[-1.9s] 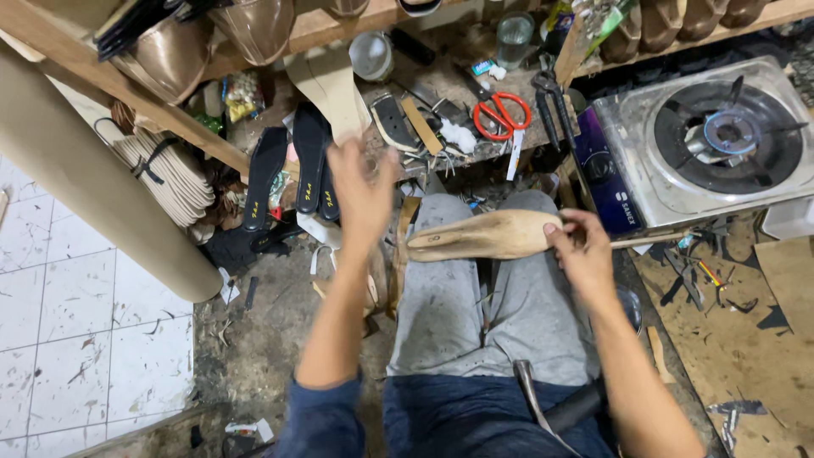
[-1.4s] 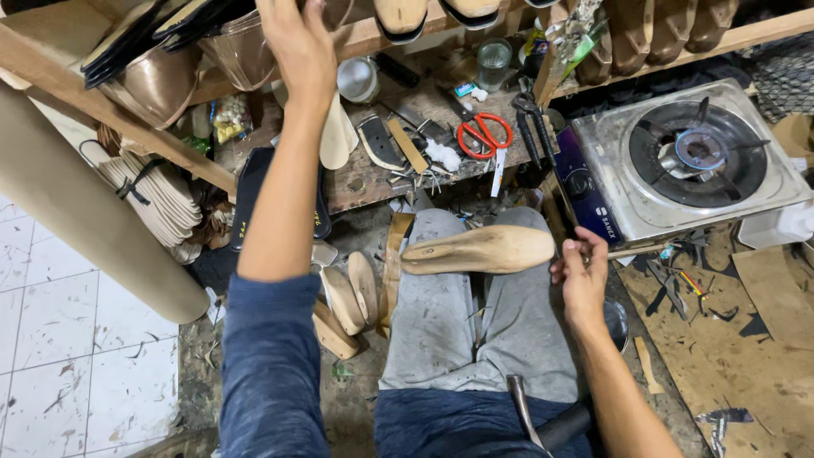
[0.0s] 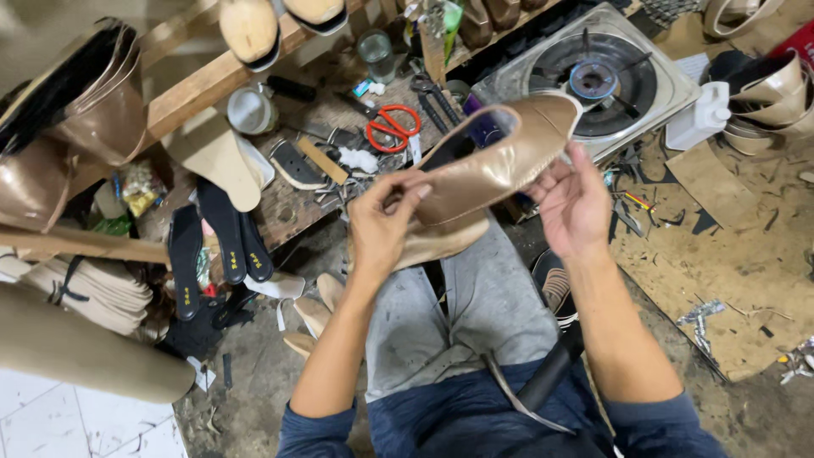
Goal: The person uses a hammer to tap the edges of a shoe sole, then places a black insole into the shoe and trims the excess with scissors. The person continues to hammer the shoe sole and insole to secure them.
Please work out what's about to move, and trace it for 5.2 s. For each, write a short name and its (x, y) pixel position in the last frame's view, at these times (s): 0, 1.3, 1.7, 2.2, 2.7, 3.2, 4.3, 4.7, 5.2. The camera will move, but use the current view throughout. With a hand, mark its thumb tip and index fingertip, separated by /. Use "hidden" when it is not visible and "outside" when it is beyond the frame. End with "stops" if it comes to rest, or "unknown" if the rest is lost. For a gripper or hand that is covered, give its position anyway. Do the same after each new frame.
bronze leather shoe upper: (490, 159) (631, 87) (585, 65) (587, 90) (576, 77) (479, 188) (427, 246) (428, 249) (447, 241)
left hand: (424, 193)/(421, 176) (576, 103)/(569, 96) (548, 87)/(540, 83) (532, 98)/(542, 101) (543, 95)/(538, 90) (385, 219)/(379, 195) (351, 303)/(342, 286) (359, 307)/(346, 287) (379, 303)/(371, 278)
right hand: (579, 149)/(554, 137) (501, 241)/(492, 229) (497, 239)/(487, 228) (495, 235)/(485, 226) (500, 231)/(490, 223) (563, 161)/(548, 148) (486, 212)/(499, 217) (498, 208)/(503, 213) (522, 203)/(527, 207)

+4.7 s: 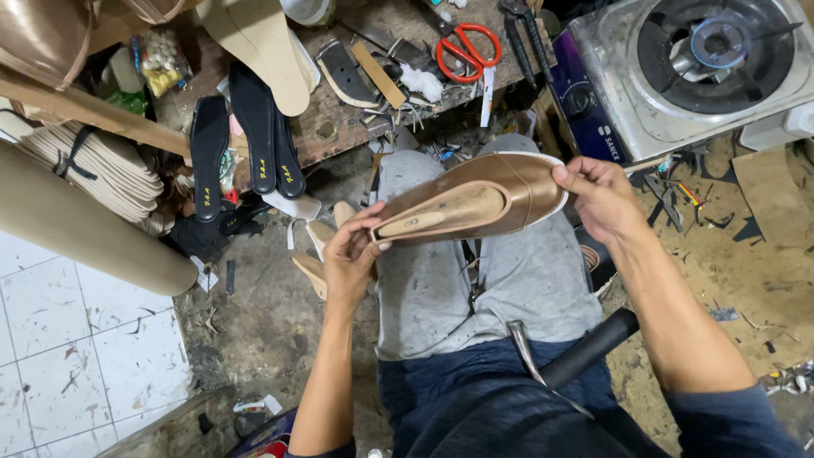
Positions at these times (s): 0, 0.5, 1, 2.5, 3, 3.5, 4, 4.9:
wooden shoe last: (455, 209) (455, 209) (455, 209) (447, 218) (442, 157) (429, 131) (462, 177) (489, 271)
bronze leather shoe upper: (473, 198) (500, 195) (502, 199) (466, 211) (452, 152) (445, 144) (478, 160) (503, 222)
black metal lasting pincers: (525, 38) (525, 38) (525, 38) (525, 38) (525, 38) (526, 19) (644, 108) (652, 286)
left hand: (388, 245)/(380, 221) (417, 246)/(417, 219) (434, 261)/(427, 228) (527, 265)/(523, 214) (457, 170)/(451, 125) (438, 124)/(425, 87) (478, 149)/(471, 106) (527, 238)/(549, 209)
right hand: (559, 170)/(563, 177) (587, 170)/(591, 175) (586, 170)/(592, 173) (564, 197)/(563, 201) (541, 78)/(527, 100) (521, 44)/(531, 22) (629, 105)/(619, 98) (588, 278)/(614, 278)

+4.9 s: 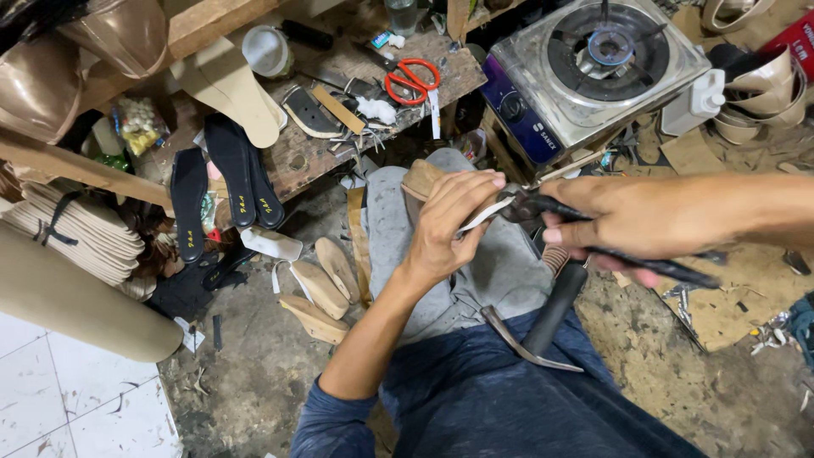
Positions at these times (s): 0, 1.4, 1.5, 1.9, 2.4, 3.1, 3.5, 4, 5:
wooden shoe last: (439, 191) (427, 141) (425, 145) (435, 156) (425, 163) (449, 223) (449, 238) stops
bronze leather shoe upper: (464, 204) (436, 143) (434, 146) (435, 149) (427, 157) (447, 225) (448, 238) stops
black metal lasting pincers: (598, 232) (455, 126) (454, 131) (461, 124) (445, 144) (495, 173) (453, 174) (449, 163) (458, 332)
left hand: (488, 216)/(498, 182) (433, 135)/(435, 91) (431, 134)/(433, 92) (432, 130)/(429, 94) (416, 135)/(426, 96) (432, 170)/(410, 127) (434, 200)/(409, 151) (447, 205)/(441, 171) (443, 210)/(437, 184)
right hand: (544, 236)/(568, 235) (449, 157)/(464, 149) (448, 158)/(461, 151) (453, 156)/(473, 143) (442, 171)/(457, 153) (484, 192)/(488, 197) (456, 192)/(463, 189) (480, 191)/(471, 187) (488, 299)/(477, 285)

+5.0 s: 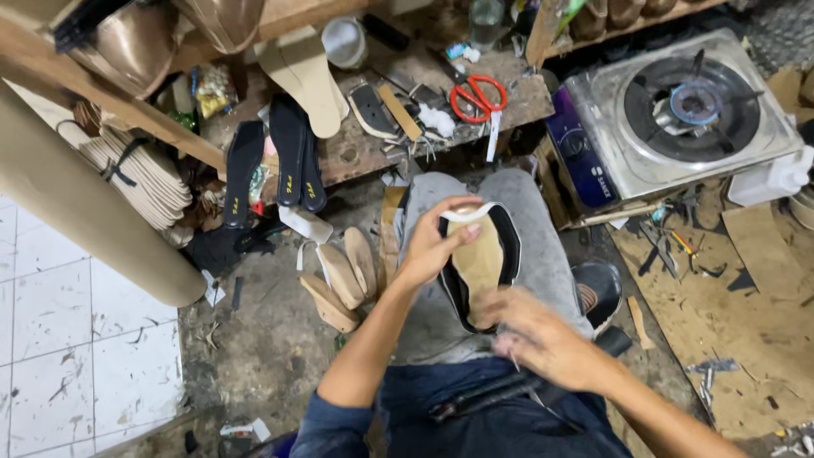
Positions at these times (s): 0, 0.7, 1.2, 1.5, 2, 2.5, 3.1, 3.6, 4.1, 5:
wooden shoe last: (477, 263) (505, 172) (465, 150) (500, 293) (506, 354) (503, 357) (484, 181) (486, 201) (444, 204) (457, 197)
bronze leather shoe upper: (480, 263) (480, 151) (463, 162) (496, 274) (505, 328) (501, 333) (481, 183) (483, 204) (464, 215) (472, 203)
black metal lasting pincers: (481, 397) (481, 397) (481, 397) (481, 397) hidden hidden (451, 360) (480, 321) (556, 257) (555, 197)
left hand: (480, 232)/(480, 204) (464, 173)/(457, 142) (434, 144)/(447, 137) (478, 286)/(471, 238) (463, 293)/(464, 297) (458, 291)/(508, 289) (520, 205)/(506, 164) (499, 200)/(501, 162) (492, 218)/(506, 179) (507, 195)/(506, 165)
right hand: (506, 331)/(498, 314) (547, 246)/(552, 198) (558, 216)/(543, 181) (550, 245)/(536, 227) (556, 289)/(562, 290) (548, 287)/(548, 285) (464, 374)/(453, 339) (461, 329)/(464, 316) (529, 263)/(527, 243) (517, 227)/(532, 211)

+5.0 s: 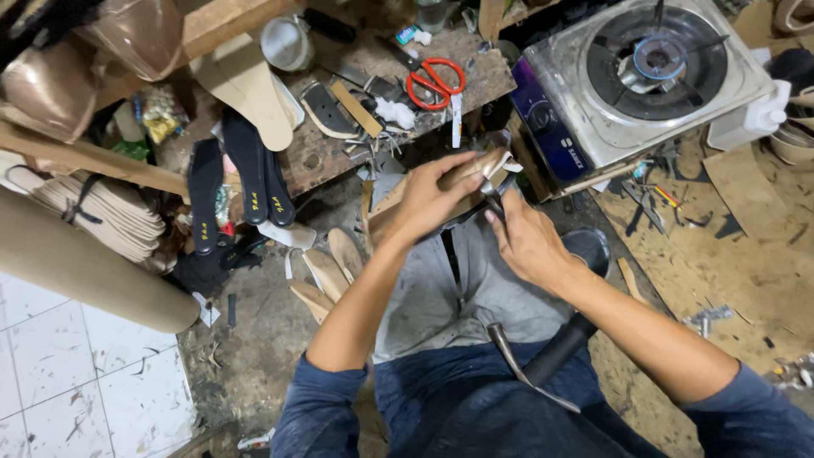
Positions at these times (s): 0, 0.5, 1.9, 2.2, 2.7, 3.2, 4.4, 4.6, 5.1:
wooden shoe last: (426, 193) (430, 201) (445, 196) (452, 203) (455, 203) (450, 194) (451, 193) (454, 192) (460, 194)
bronze leather shoe upper: (443, 197) (440, 196) (447, 208) (458, 219) (463, 222) (450, 197) (450, 198) (454, 196) (458, 195)
black metal lasting pincers: (499, 209) (512, 195) (462, 273) (474, 292) (478, 294) (428, 249) (428, 248) (432, 246) (446, 254)
left hand: (476, 185)/(472, 153) (481, 193)/(481, 147) (404, 238)/(394, 211) (417, 263)/(416, 239) (416, 266)/(422, 242) (401, 231)/(393, 204) (397, 231)/(399, 209) (394, 233)/(396, 205) (408, 218)/(403, 197)
right hand: (491, 216)/(504, 196) (501, 206)/(514, 200) (457, 276)/(452, 266) (468, 296)/(463, 292) (471, 301)/(479, 285) (427, 254)/(435, 242) (430, 259)/(442, 248) (437, 261)/(449, 251) (458, 263)/(461, 248)

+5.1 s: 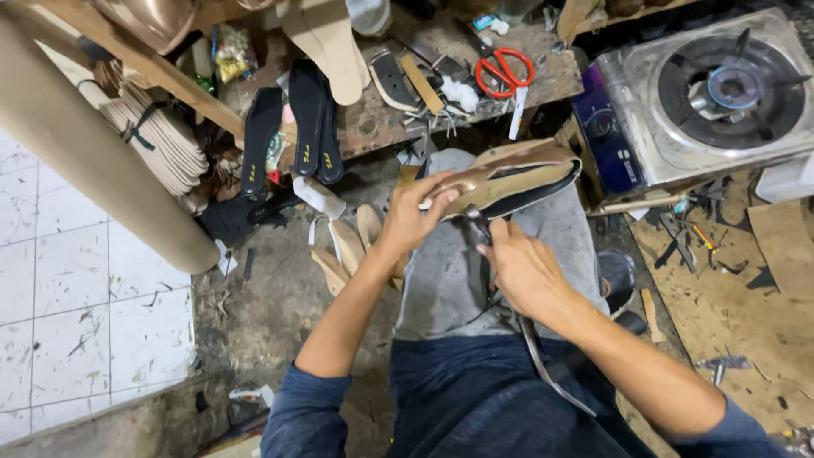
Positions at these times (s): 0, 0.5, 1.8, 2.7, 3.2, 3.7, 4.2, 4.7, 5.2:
wooden shoe last: (509, 181) (507, 177) (477, 206) (791, 63) (799, 75) (535, 208) (501, 176) (514, 175) (479, 186)
bronze leather shoe upper: (506, 182) (504, 177) (472, 181) (788, 62) (785, 94) (536, 204) (503, 174) (521, 170) (522, 172)
black metal lasting pincers: (485, 235) (472, 219) (458, 336) hidden hidden hidden (429, 341) (596, 171) (591, 150)
left hand: (453, 195)/(451, 174) (452, 212)/(451, 171) (463, 220)/(455, 202) (490, 290)/(492, 285) (482, 285)/(486, 280) (460, 174)/(478, 154) (519, 148)/(507, 104) (534, 150)/(535, 110) (538, 167)/(544, 127)
right hand: (492, 249)/(498, 235) (476, 242)/(481, 230) (475, 286)/(506, 241) (791, 93)/outside (796, 86)/outside (601, 215)/(568, 214) (443, 350)/(440, 322) (559, 184)/(575, 172) (561, 158)/(582, 147)

